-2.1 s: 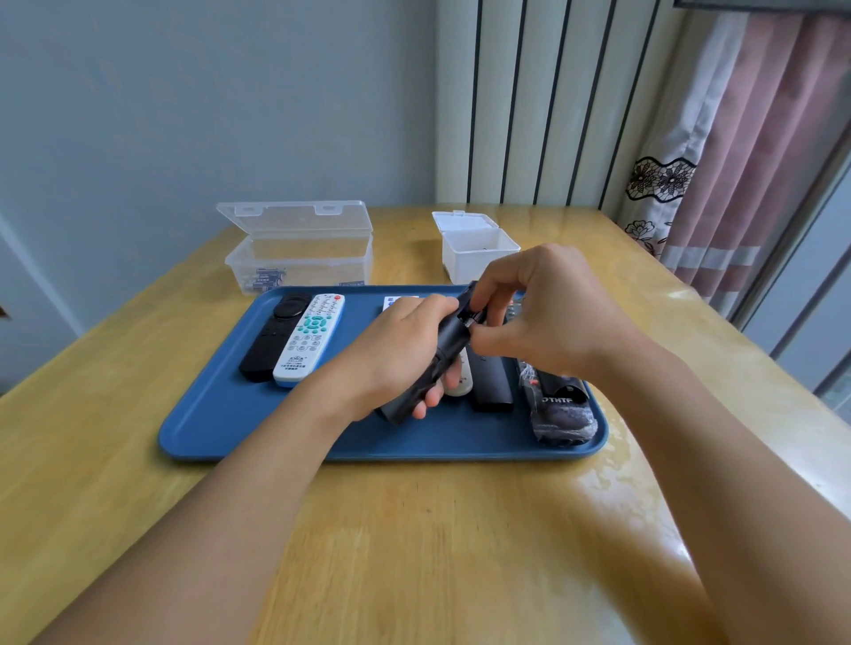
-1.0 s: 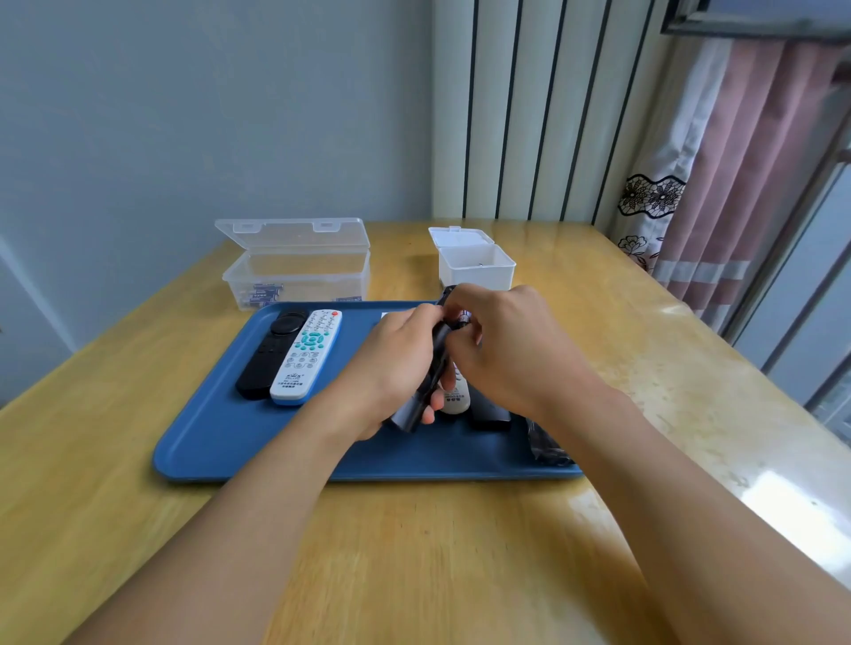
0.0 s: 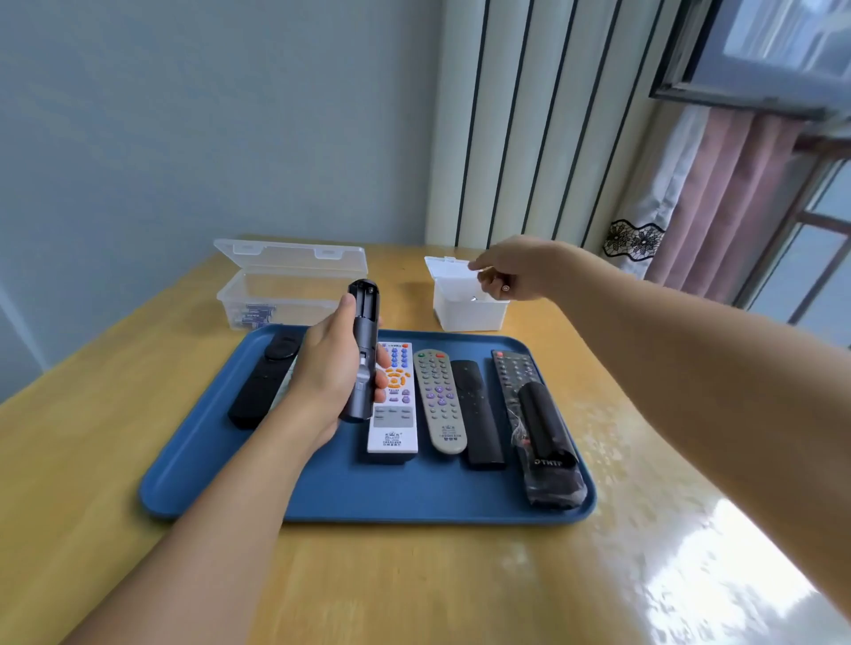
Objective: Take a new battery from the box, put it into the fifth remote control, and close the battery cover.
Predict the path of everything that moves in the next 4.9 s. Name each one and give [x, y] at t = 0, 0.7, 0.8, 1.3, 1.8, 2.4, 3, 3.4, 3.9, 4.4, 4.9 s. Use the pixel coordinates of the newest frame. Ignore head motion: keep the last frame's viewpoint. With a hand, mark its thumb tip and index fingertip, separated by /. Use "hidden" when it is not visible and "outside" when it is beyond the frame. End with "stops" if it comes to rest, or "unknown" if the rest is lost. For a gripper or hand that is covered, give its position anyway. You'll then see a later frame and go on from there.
black rounded remote control: [363, 350] [234, 321] [203, 329] [180, 342] [197, 337] [208, 336] [239, 318] [402, 360] [451, 403] [455, 408] [460, 406]
dark purple battery: hidden hidden hidden hidden hidden hidden [277, 252] [489, 336] [486, 340] [470, 346] [477, 342]
dark purple battery: hidden hidden hidden hidden hidden hidden [283, 256] [503, 326] [532, 321] [513, 335] [512, 337]
left hand: [351, 292]/[383, 324] [209, 277]/[251, 297] [181, 289]/[218, 304] [202, 314]/[197, 326] [204, 303]/[206, 311] [204, 303]/[214, 310] [244, 281]/[252, 291] [398, 305]/[434, 349] [463, 350]/[478, 383] [471, 349]/[477, 385] [478, 349]/[480, 383]
right hand: [477, 273]/[477, 275] [331, 288]/[324, 298] [292, 287]/[278, 295] [303, 304]/[311, 296] [313, 306]/[294, 299] [260, 314]/[270, 321] [269, 259]/[267, 269] [482, 314]/[479, 323] [495, 308]/[496, 327] [479, 314]/[479, 352] [491, 299]/[476, 328]

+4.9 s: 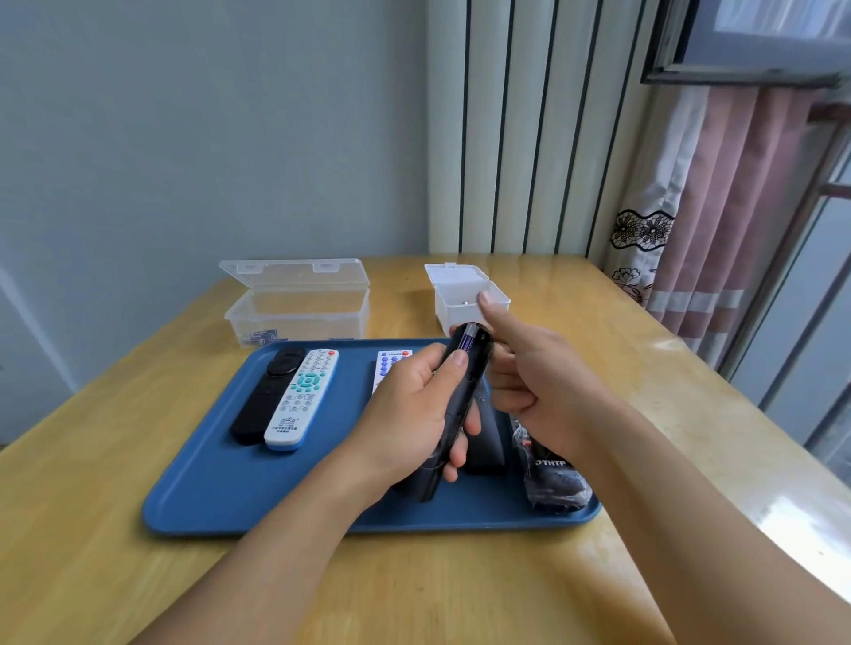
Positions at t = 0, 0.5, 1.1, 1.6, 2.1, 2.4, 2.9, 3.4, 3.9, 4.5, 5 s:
black rounded remote control: [452, 410] [446, 408] [433, 397] [435, 375] [452, 391] [450, 395] [449, 417] [452, 419] [452, 418] [451, 406] [469, 371]
black battery cover: hidden hidden hidden hidden hidden hidden [549, 422] [550, 416] [534, 337] [477, 337] [503, 322]
dark purple battery: [465, 343] [451, 338] [434, 331] [440, 328] [448, 343] [453, 352] [460, 355] [458, 357] [467, 359] hidden hidden
dark purple battery: [501, 335] [500, 337] [494, 340] [471, 359] [466, 355] [463, 353] [471, 358] [470, 360] [479, 362] hidden hidden
left hand: [466, 350]/[471, 385] [456, 350]/[464, 380] [442, 337]/[455, 362] [465, 369]/[461, 344] [485, 378]/[485, 366] [477, 362]/[477, 362] [469, 365]/[475, 374] [467, 370]/[473, 384] [454, 343]/[495, 385] [446, 334]/[506, 349] [455, 352]/[501, 364]
right hand: [477, 299]/[467, 329] [456, 312]/[453, 345] [485, 310]/[481, 323] [454, 333]/[472, 318] [453, 348]/[462, 350] [454, 328]/[467, 352] [507, 322]/[523, 364] [542, 468]/[517, 379] [515, 359]/[519, 304] [433, 390]/[456, 293] [501, 314]/[511, 275]

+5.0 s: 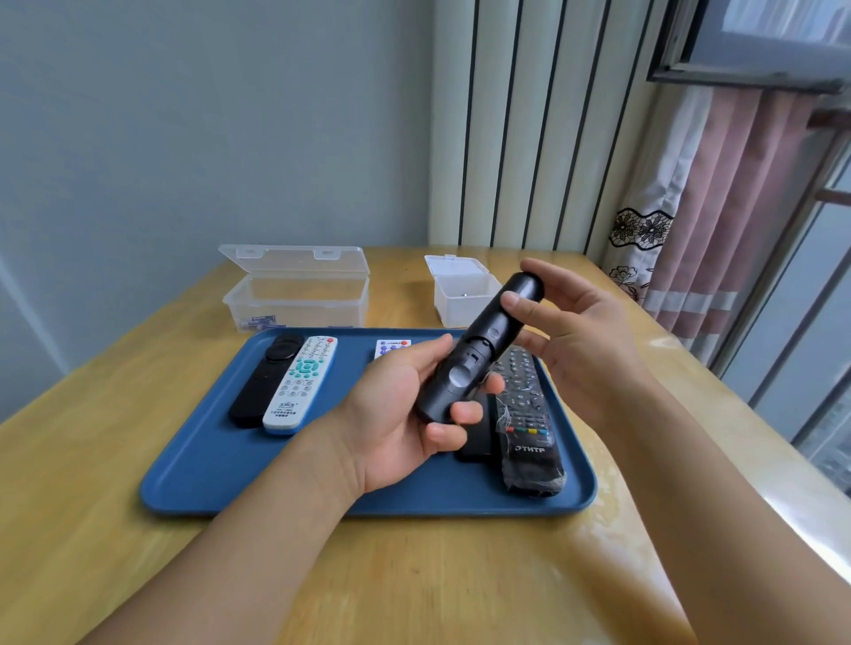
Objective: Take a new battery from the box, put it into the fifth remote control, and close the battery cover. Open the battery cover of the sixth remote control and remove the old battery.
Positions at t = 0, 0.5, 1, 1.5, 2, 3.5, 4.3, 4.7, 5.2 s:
black rounded remote control: [471, 359] [468, 353] [462, 341] [455, 325] [402, 315] [351, 377] stops
black battery cover: [505, 313] [494, 304] [481, 312] [472, 309] [427, 317] hidden hidden hidden hidden
blue and white remote control: [300, 383] [300, 383] [300, 383] [300, 383] hidden [295, 342] [393, 309] [406, 314] [398, 323]
blue battery cover: hidden hidden hidden hidden hidden hidden [407, 343] [419, 344] [434, 343]
left hand: [457, 340]/[502, 354] [451, 323]/[494, 345] [478, 363]/[481, 341] [464, 355]/[471, 346] [417, 343]/[401, 339] [284, 375]/[272, 363] [393, 317]/[418, 289] [416, 325]/[428, 290] [419, 327]/[427, 301]
right hand: [504, 304]/[514, 266] [493, 307]/[512, 260] [477, 323]/[489, 276] [462, 323]/[481, 261] [453, 314]/[447, 303] [337, 402]/[343, 391] [373, 390]/[397, 312] [393, 364]/[415, 320] [400, 365]/[438, 323]

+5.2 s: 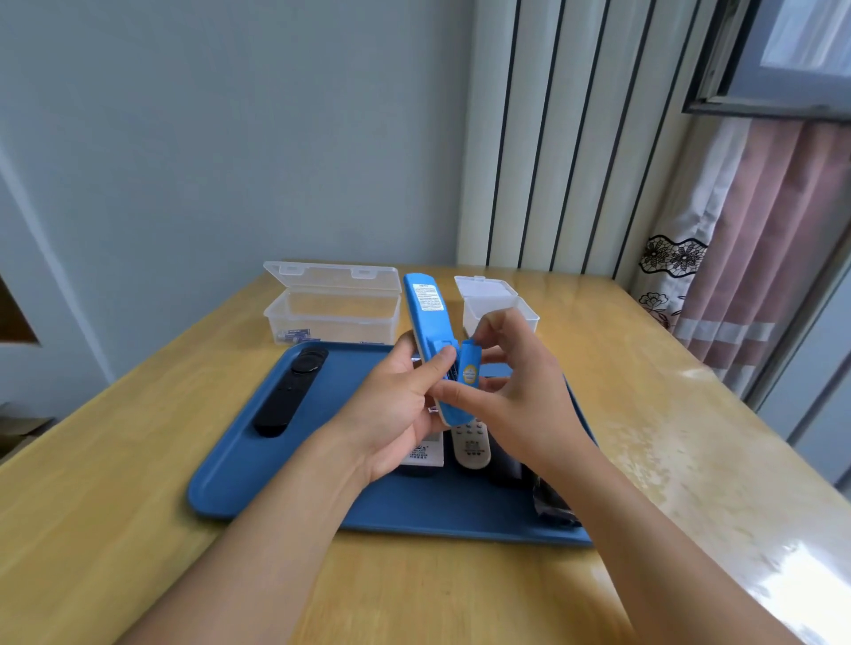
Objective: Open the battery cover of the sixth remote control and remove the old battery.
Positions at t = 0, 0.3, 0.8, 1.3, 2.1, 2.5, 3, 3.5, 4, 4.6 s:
blue and white remote control: [436, 346] [413, 339] [398, 332] [422, 342] [477, 409] [482, 400] [479, 404] [479, 410] [476, 396] [461, 392]
blue battery cover: [468, 366] [510, 348] [482, 499] [468, 509] stops
dark purple battery: hidden [440, 364] [443, 347] [461, 345] [498, 363] [491, 348] [491, 353] [492, 363] [506, 341] hidden
dark purple battery: hidden [446, 357] [446, 339] [463, 338] [490, 360] [483, 347] [484, 353] [487, 362] [484, 346] [479, 352]
left hand: [454, 350]/[461, 325] [429, 342]/[433, 320] [427, 335]/[416, 318] [430, 324]/[417, 315] [499, 371]/[517, 385] [495, 363]/[511, 362] [497, 373]/[499, 371] [496, 381]/[497, 378] [492, 367]/[490, 368] [494, 401]/[488, 367]
right hand: [434, 386]/[473, 347] [488, 347]/[497, 326] [473, 524]/[459, 491] [480, 506]/[453, 485] [503, 340]/[509, 317] [505, 338]/[490, 336] [504, 336]/[488, 339] [509, 334]/[495, 342] [515, 322]/[523, 325] [492, 377]/[497, 361]

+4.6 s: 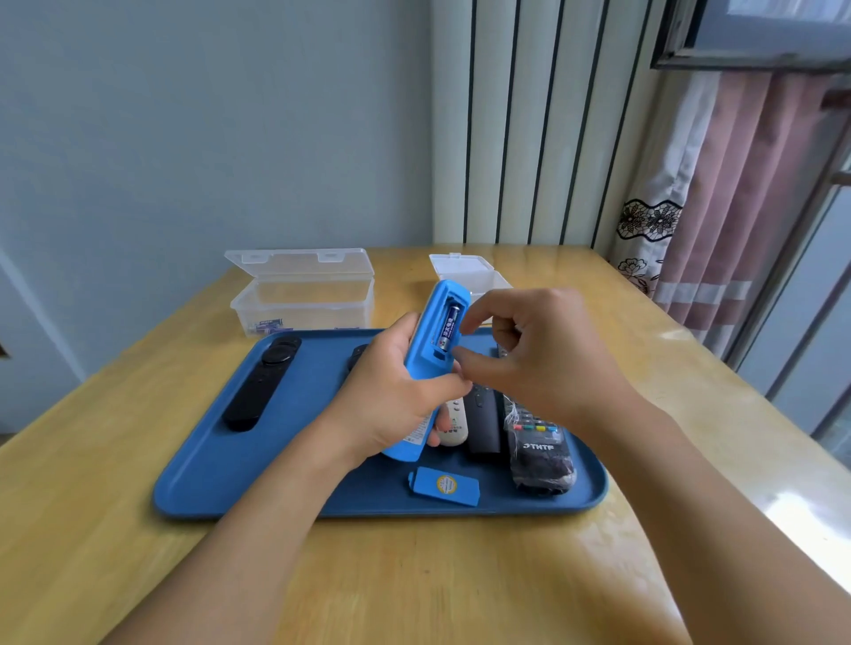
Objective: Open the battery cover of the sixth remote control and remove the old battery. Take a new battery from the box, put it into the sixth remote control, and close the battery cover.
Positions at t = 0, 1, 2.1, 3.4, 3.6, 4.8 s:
blue and white remote control: [427, 368] [435, 383] [405, 356] [209, 325] [161, 340] [189, 358]
dark purple battery: [448, 327] [456, 359] [514, 306] hidden hidden hidden
left hand: [467, 376]/[459, 342] [462, 401]/[466, 371] [438, 355]/[426, 339] [235, 312]/[225, 312] [188, 319]/[180, 321] [215, 345]/[210, 335]
right hand: [462, 351]/[466, 334] [458, 369]/[467, 370] [506, 299]/[519, 308] [331, 287]/[302, 298] [295, 288]/[279, 294] [273, 302]/[275, 304]

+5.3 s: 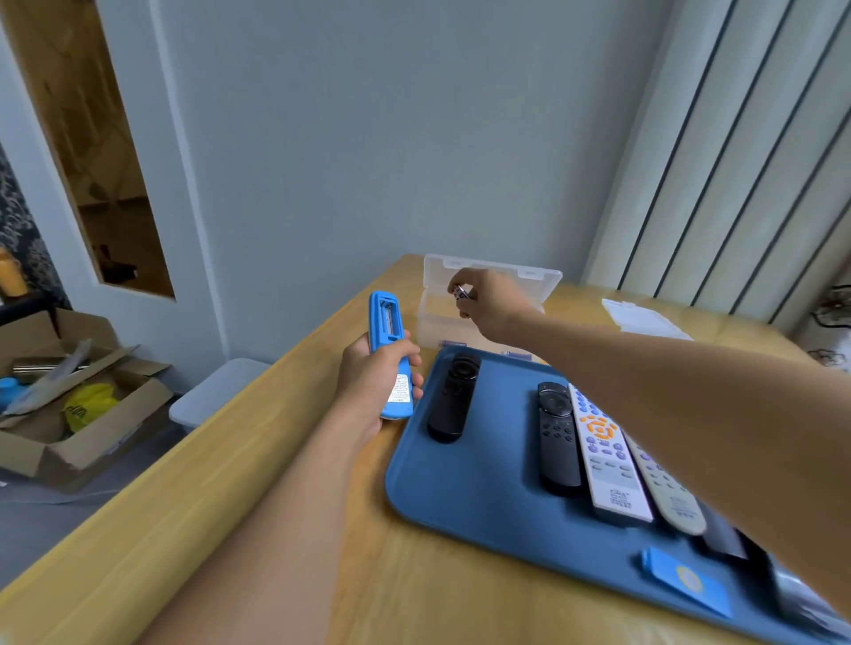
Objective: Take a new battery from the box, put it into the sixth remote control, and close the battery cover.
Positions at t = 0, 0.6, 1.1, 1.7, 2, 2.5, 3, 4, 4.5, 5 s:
blue and white remote control: [391, 355] [662, 421] [699, 442] [701, 454] [700, 449] [692, 449] [695, 465] [670, 442] [672, 443] [693, 456]
dark purple battery: [461, 293] [756, 376] [744, 396] [721, 399] [717, 388] [711, 384] [716, 407] [678, 387] [679, 382] [705, 392]
dark purple battery: [468, 294] [789, 367] [787, 378] [768, 383] [763, 384] [799, 383] [796, 380] [790, 376] [701, 389] [717, 395]
left hand: [416, 349]/[411, 338] [659, 373]/[700, 385] [708, 392]/[723, 418] [731, 408]/[731, 426] [729, 399]/[724, 422] [716, 391]/[710, 417] [723, 410]/[719, 431] [673, 379]/[689, 406] [674, 389]/[695, 406] [710, 405]/[719, 410]
right hand: [467, 298]/[453, 294] [761, 364]/[774, 351] [756, 380]/[776, 374] [745, 381]/[741, 396] [748, 384]/[730, 383] [779, 383]/[756, 348] [728, 382]/[707, 401] [768, 378]/[798, 372] [693, 409]/[705, 415] [710, 403]/[716, 363]

